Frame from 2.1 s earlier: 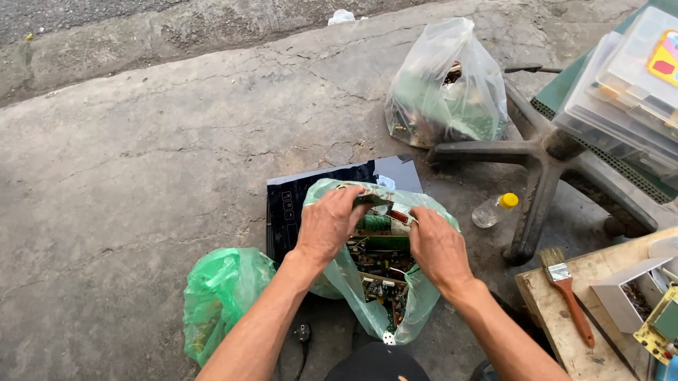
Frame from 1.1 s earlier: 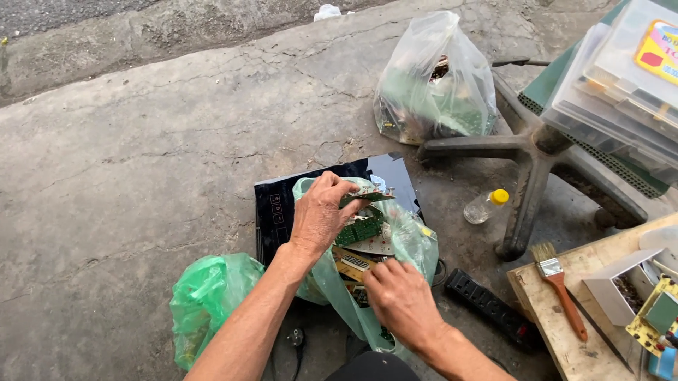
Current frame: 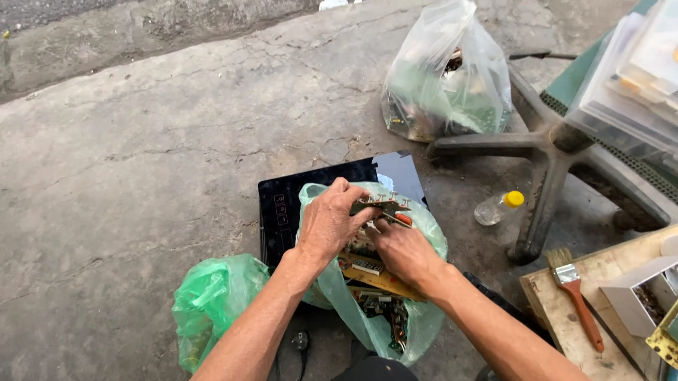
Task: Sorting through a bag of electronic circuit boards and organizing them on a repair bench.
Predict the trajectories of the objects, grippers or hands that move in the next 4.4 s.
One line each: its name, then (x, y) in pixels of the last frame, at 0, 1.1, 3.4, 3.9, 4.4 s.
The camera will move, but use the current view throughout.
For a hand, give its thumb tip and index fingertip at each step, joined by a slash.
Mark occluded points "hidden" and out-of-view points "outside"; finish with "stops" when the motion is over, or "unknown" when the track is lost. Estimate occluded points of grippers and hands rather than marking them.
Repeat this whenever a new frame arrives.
pale green plastic bag of circuit boards: (376, 270) (376, 270) (371, 289) (375, 265) (367, 269)
narrow circuit board with red LEDs: (380, 206) (380, 230) (388, 274) stops
brown circuit board with digit display: (376, 276) (367, 298) (332, 243) stops
left hand: (373, 212)/(367, 200) (360, 231)/(360, 218) (383, 352)/(382, 372) (360, 333)/(369, 322) (335, 248)/(272, 225)
right hand: (382, 246)/(375, 240) (355, 306)/(383, 304) unknown

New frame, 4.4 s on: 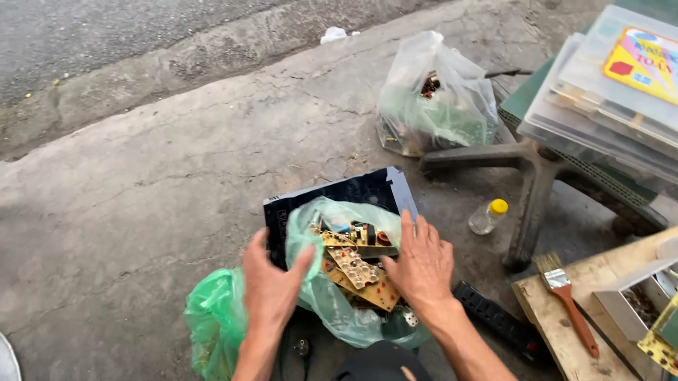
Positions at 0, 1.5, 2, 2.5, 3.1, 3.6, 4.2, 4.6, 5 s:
pale green plastic bag of circuit boards: (350, 270) hidden hidden (329, 240) stops
yellow and green LCD circuit board with white cable: (665, 332) (665, 332) outside outside outside (496, 270) (471, 252) (464, 243) (437, 245)
right hand: (381, 259)/(407, 210) outside (657, 313)/outside outside outside (529, 248)/(493, 234) (511, 252)/(485, 235) (485, 264)/(479, 243) (483, 278)/(476, 228)

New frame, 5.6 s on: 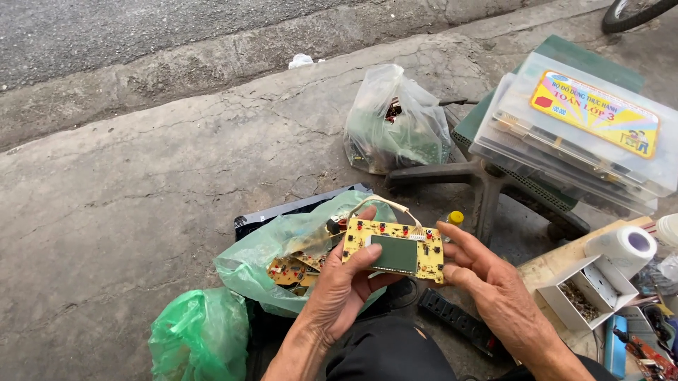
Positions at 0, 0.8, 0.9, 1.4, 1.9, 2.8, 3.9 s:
yellow and green LCD circuit board with white cable: (393, 251) (397, 253) (396, 254) (399, 257) (397, 256) (324, 235) (313, 246)
left hand: (377, 244)/(375, 209) (386, 259)/(378, 214) (387, 260)/(378, 214) (390, 268)/(381, 222) (389, 268)/(382, 227) (322, 262)/(317, 244) (354, 283)/(342, 282)
right hand: (447, 262)/(439, 220) (443, 262)/(436, 223) (443, 262)/(436, 223) (444, 264)/(437, 225) (444, 263)/(435, 223) (363, 260)/(361, 228) (477, 262)/(477, 260)

